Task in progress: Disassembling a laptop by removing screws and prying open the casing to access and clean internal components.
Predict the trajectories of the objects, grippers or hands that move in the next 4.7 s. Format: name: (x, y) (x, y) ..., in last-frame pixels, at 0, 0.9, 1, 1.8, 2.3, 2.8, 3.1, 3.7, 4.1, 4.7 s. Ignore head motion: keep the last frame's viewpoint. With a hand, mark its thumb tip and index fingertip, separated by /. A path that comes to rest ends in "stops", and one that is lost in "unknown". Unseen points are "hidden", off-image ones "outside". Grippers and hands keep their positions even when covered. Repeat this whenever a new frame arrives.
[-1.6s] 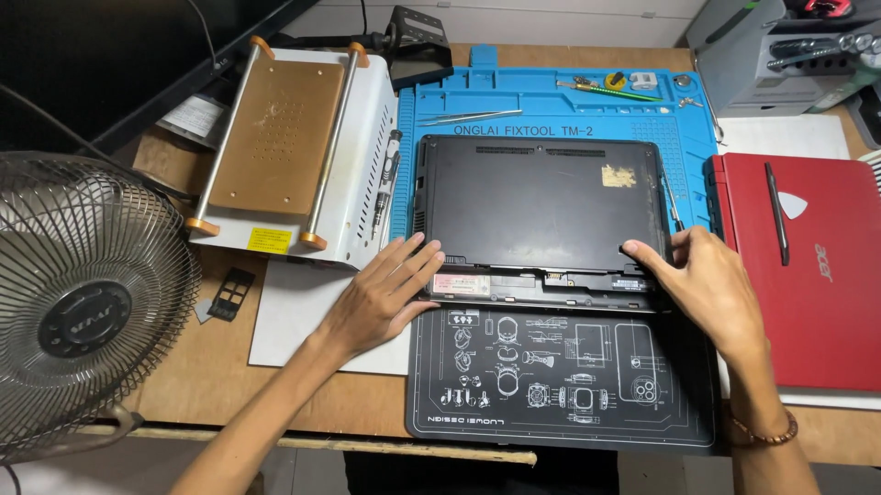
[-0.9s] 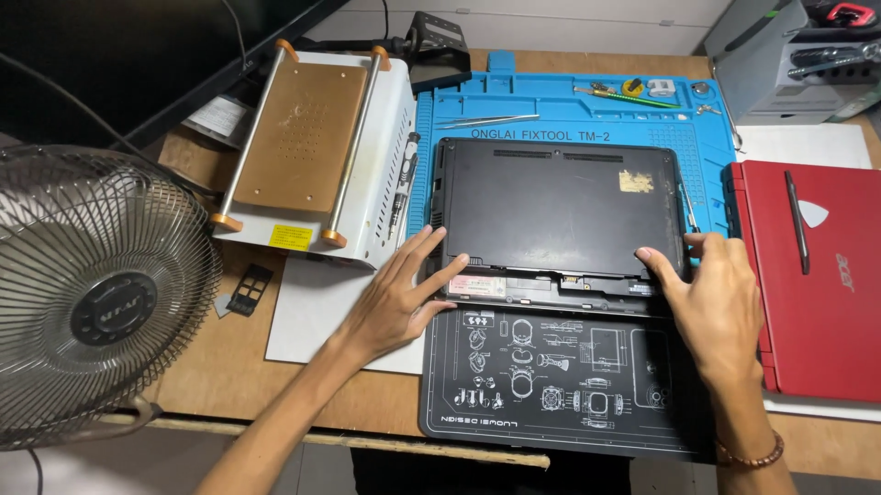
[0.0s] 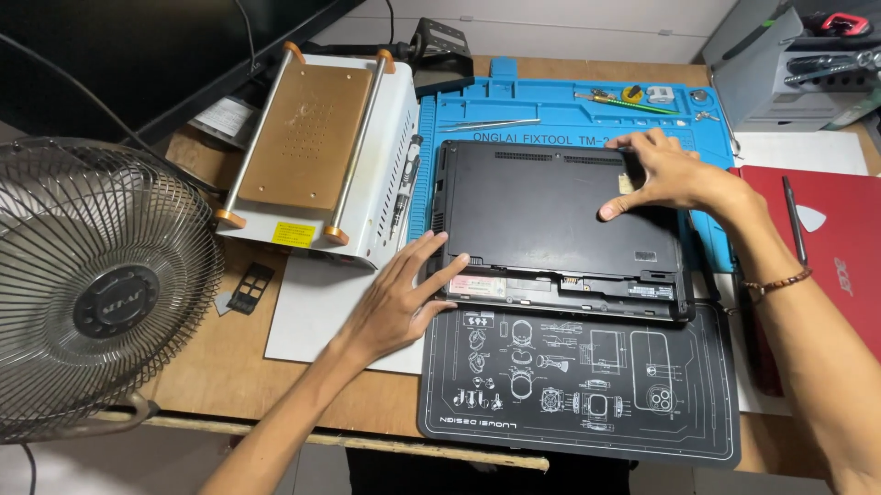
black laptop bottom cover: (564, 209) (604, 173) (641, 146) (613, 215) (708, 258) (749, 269) (755, 270) (814, 266) stops
black plastic spudger: (794, 220) (794, 220) (794, 220) (794, 220) (824, 208) (856, 201) (865, 200) outside (852, 192) (671, 153)
silver triangular pry pick: (811, 219) (811, 219) (811, 219) (811, 219) (811, 219) (810, 221) (830, 215) outside (817, 225) (671, 194)
left hand: (448, 303)/(465, 258) (455, 303)/(461, 257) (475, 311)/(473, 264) (569, 261)/(565, 270) (642, 267)/(631, 273) (681, 263)/(675, 266) (693, 265)/(687, 267) (756, 259)/(725, 198) (737, 252)/(746, 216) (439, 203)/(456, 188)
right hand: (603, 218)/(608, 151) (695, 130)/(713, 126) (753, 106)/(798, 93) (795, 260)/(816, 236) (835, 238)/(832, 217) (799, 228)/(825, 225) (816, 219)/(841, 237) (876, 226)/(880, 252) (831, 209)/(816, 236) (677, 192)/(656, 200)

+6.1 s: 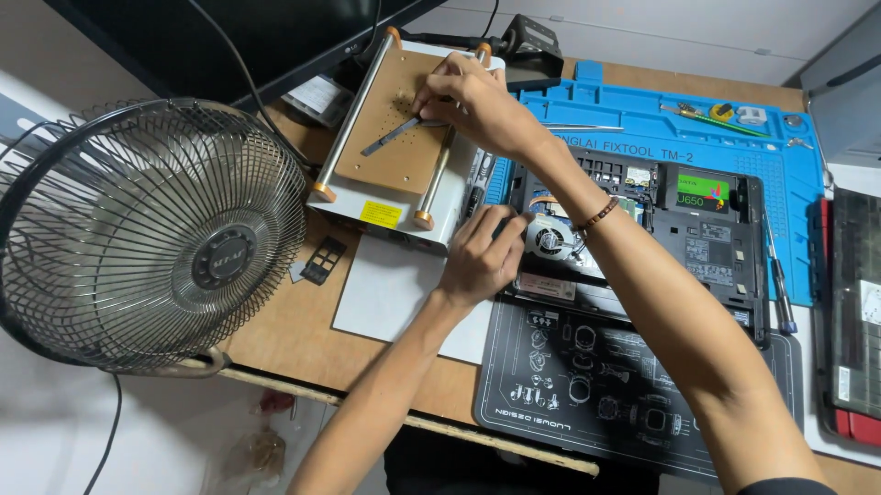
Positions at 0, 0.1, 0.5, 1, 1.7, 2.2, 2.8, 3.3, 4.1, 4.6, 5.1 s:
black plastic spudger: (399, 132) (399, 127) (414, 120) stops
black screwdriver with blue cap: (776, 275) (776, 275) (776, 275) (776, 275) (776, 275) (776, 275) (872, 227) (833, 209) (762, 175) (784, 131) (809, 116)
left hand: (514, 226)/(523, 220) (512, 225)/(524, 220) (505, 224)/(516, 229) (507, 236)/(517, 244) (515, 234)/(524, 234) (517, 234)/(526, 235) (511, 233)/(526, 234) (528, 221)/(545, 223) (688, 186)/(666, 197) (676, 170)/(670, 166) (705, 182)/(703, 186)
right hand: (424, 111)/(421, 111) (427, 103)/(419, 102) (480, 117)/(468, 100) (770, 153)/(773, 147) (769, 222)/(764, 206) (776, 205)/(773, 206) (813, 152)/(794, 156) (767, 168)/(752, 171) (712, 191)/(719, 206) (771, 152)/(784, 149) (777, 136)/(796, 124)

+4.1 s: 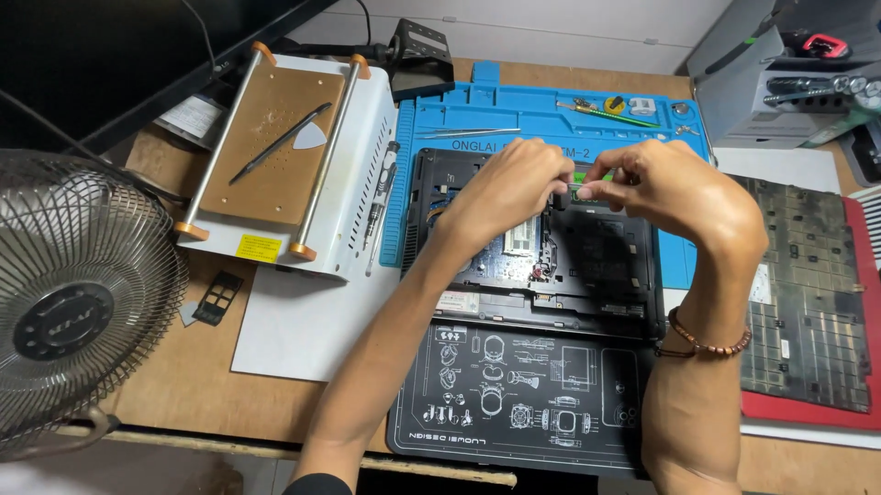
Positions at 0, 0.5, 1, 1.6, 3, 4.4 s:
black screwdriver with blue cap: (606, 180) (606, 137) (602, 127) (587, 209) (594, 278) (593, 288)
left hand: (565, 187)/(545, 201) (547, 175)/(543, 170) (570, 186)/(570, 190) (525, 198)/(517, 155) (527, 202)/(525, 158) (533, 200)/(532, 191)
right hand: (580, 193)/(591, 207) (621, 154)/(634, 149) (609, 142)/(626, 128) (578, 233)/(578, 221) (508, 296)/(518, 256) (512, 294)/(520, 268)

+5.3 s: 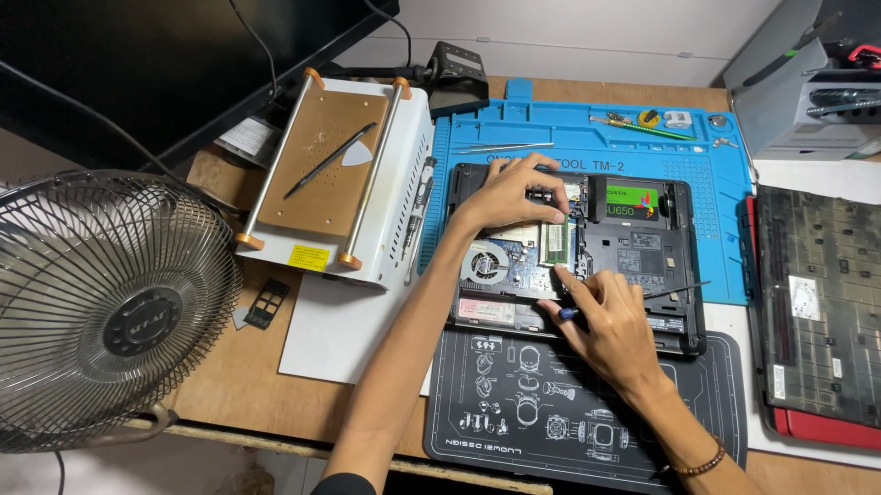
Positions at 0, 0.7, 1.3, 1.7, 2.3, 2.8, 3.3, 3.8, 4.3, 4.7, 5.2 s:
black screwdriver with blue cap: (636, 298) (636, 299) (635, 299) (637, 299) (642, 299) stops
green RAM module: (556, 242) (556, 242) (555, 242) (559, 240) (567, 234) (575, 213) (553, 110) (545, 108) (549, 113) stops
left hand: (567, 224)/(563, 213) (568, 221)/(563, 214) (567, 220)/(565, 214) (567, 221)/(563, 213) (568, 219)/(568, 209) (569, 195)/(570, 181) (538, 102)/(548, 96) (528, 103)/(539, 92) (542, 113)/(545, 103) (555, 133)/(556, 116) (388, 254)/(391, 242)
right hand: (548, 304)/(556, 271) (549, 305)/(555, 270) (549, 306)/(555, 271) (549, 305)/(560, 269) (556, 302)/(573, 262) (560, 297)/(593, 244) (558, 301)/(580, 253) (558, 298)/(581, 251) (557, 298)/(578, 252) (559, 299)/(579, 256) (559, 300)/(574, 266)

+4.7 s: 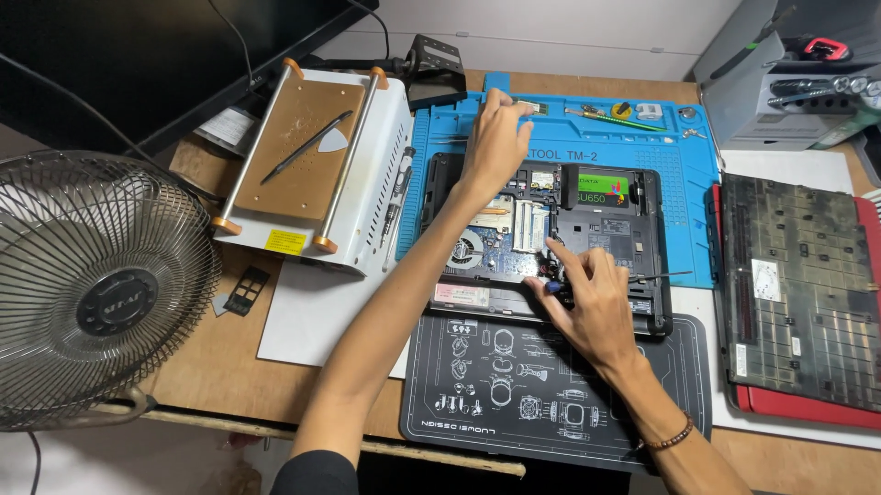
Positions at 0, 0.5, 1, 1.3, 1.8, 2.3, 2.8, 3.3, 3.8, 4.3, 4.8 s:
black screwdriver with blue cap: (619, 281) (618, 283) (602, 288) (468, 319) (196, 213) (175, 195) (185, 196) (300, 233) (507, 194) (530, 245) (507, 265)
black wire-cage desk fan: (105, 292) (105, 292) (105, 292) (105, 292) (65, 273) (49, 268) (42, 273) (32, 292) (109, 292) stops
left hand: (530, 124)/(531, 108) (354, 231)/(356, 219) (122, 314)/(113, 304) (67, 331)/(25, 330) (96, 292)/outside (99, 288)/outside (98, 290)/outside (111, 286)/outside (407, 270)/(406, 210) (539, 285)/(523, 273) (499, 294)/(497, 289)
right hand: (532, 284)/(551, 242) (533, 286)/(547, 253) (517, 299)/(528, 265) (420, 307)/(411, 272) (140, 265)/(23, 171) (149, 261)/(14, 149) (148, 261)/(10, 152) (244, 270)/(203, 237) (498, 208)/(481, 191) (530, 261)/(516, 241) (510, 277)/(487, 273)

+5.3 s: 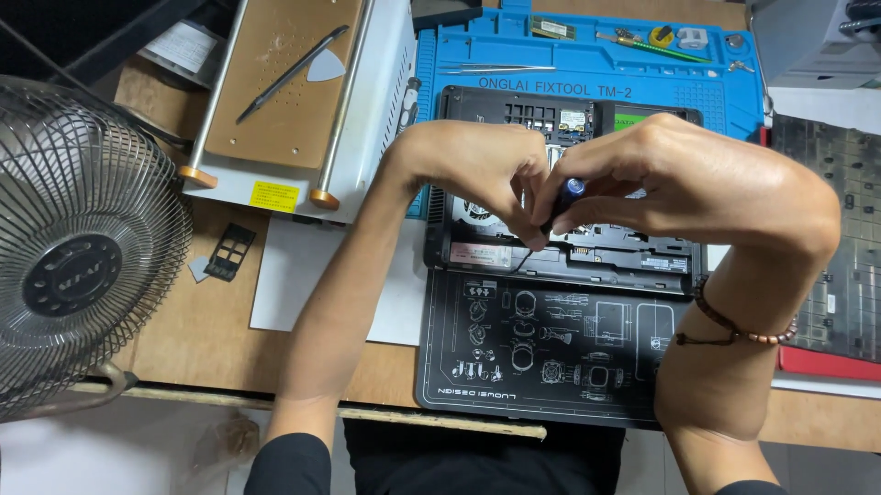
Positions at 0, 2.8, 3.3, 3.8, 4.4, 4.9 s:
black screwdriver with blue cap: (553, 217) (570, 229) (556, 226) (559, 228) (565, 236) (556, 250)
left hand: (542, 251)/(522, 239) (562, 249)/(581, 262) (547, 259)/(571, 261) (548, 262)/(568, 255) (552, 283)/(571, 267) (548, 275)/(528, 243)

